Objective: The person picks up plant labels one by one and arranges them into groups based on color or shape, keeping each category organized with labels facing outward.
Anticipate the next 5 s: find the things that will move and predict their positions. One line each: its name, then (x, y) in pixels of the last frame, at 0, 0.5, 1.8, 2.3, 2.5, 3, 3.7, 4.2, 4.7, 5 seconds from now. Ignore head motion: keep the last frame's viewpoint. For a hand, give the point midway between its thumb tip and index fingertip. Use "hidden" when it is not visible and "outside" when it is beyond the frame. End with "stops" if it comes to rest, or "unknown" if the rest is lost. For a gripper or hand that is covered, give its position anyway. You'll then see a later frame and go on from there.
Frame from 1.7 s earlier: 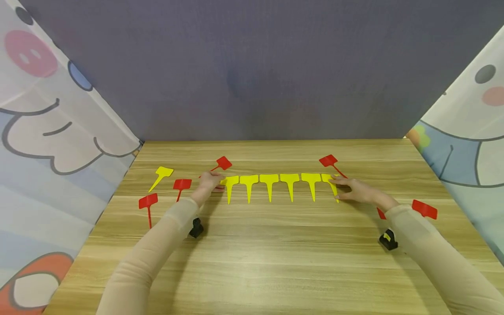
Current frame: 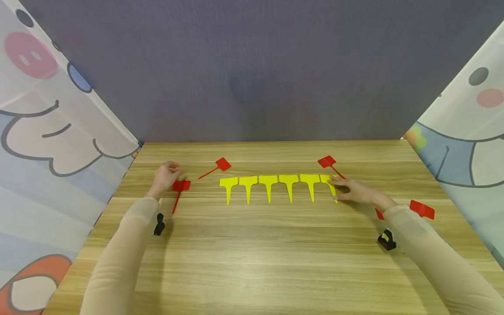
yellow T-shaped plant label: (162, 175) (162, 175) (163, 173) (163, 173) (164, 172) (164, 172) (173, 166) (178, 165) (184, 170) (190, 174)
left hand: (175, 169) (166, 169) (157, 172) (157, 171) (158, 170) (155, 168) (164, 159) (168, 158) (173, 162) (179, 167)

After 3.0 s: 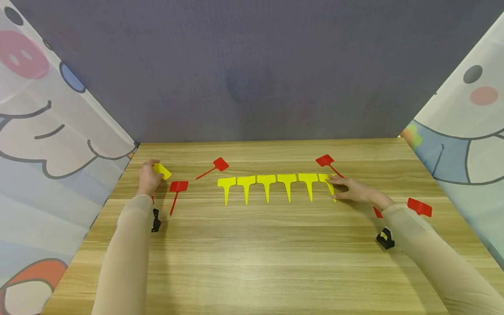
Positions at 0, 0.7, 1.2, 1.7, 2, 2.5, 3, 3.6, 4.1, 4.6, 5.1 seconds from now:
yellow T-shaped plant label: (161, 173) (170, 167) (176, 166) (181, 170) (187, 175) (196, 181) (202, 185) (204, 186) stops
left hand: (152, 169) (161, 160) (165, 158) (170, 163) (176, 168) (186, 173) (191, 177) (194, 179) (196, 181) stops

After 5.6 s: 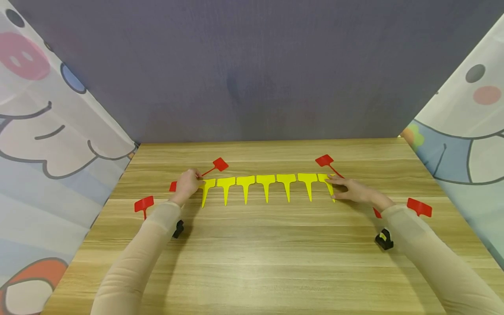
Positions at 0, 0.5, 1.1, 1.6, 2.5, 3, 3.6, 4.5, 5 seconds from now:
left hand: (198, 182) (197, 177) (202, 172) (209, 166) (213, 163) (215, 164) (215, 165) (218, 161) (212, 155)

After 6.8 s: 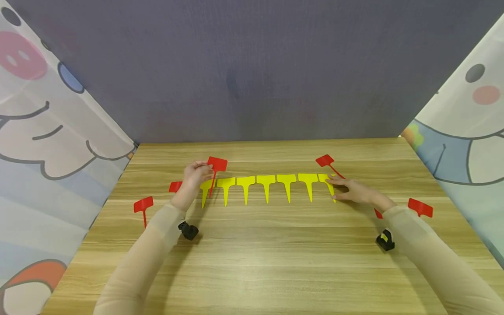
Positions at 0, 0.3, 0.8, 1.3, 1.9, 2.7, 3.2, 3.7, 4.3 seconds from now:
red thin-stemmed plant label: (216, 169) (216, 174) (215, 186) (214, 198) (214, 206) (212, 216) (212, 219) stops
left hand: (207, 164) (206, 170) (204, 184) (202, 196) (202, 204) (200, 213) (200, 217) (199, 219) (191, 215)

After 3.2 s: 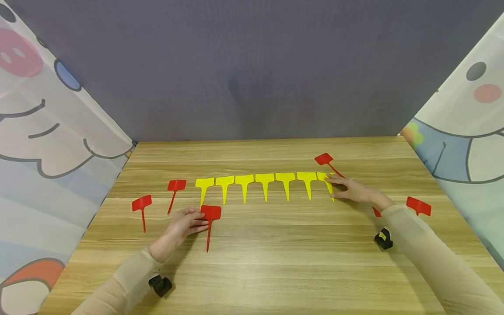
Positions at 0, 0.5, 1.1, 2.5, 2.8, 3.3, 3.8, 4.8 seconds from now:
left hand: (199, 216) (198, 218) (189, 214) (167, 189) (166, 186) (169, 185) stops

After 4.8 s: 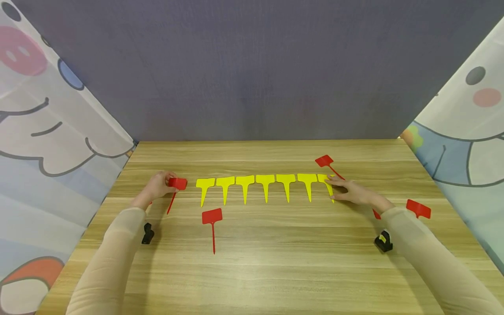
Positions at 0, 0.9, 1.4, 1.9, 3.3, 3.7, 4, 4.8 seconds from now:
red thin-stemmed plant label: (176, 188) (175, 188) (175, 188) (178, 187) (215, 194) (222, 199) (225, 202) (233, 213)
left hand: (171, 185) (168, 182) (165, 181) (168, 179) (206, 188) (214, 192) (218, 195) (227, 206)

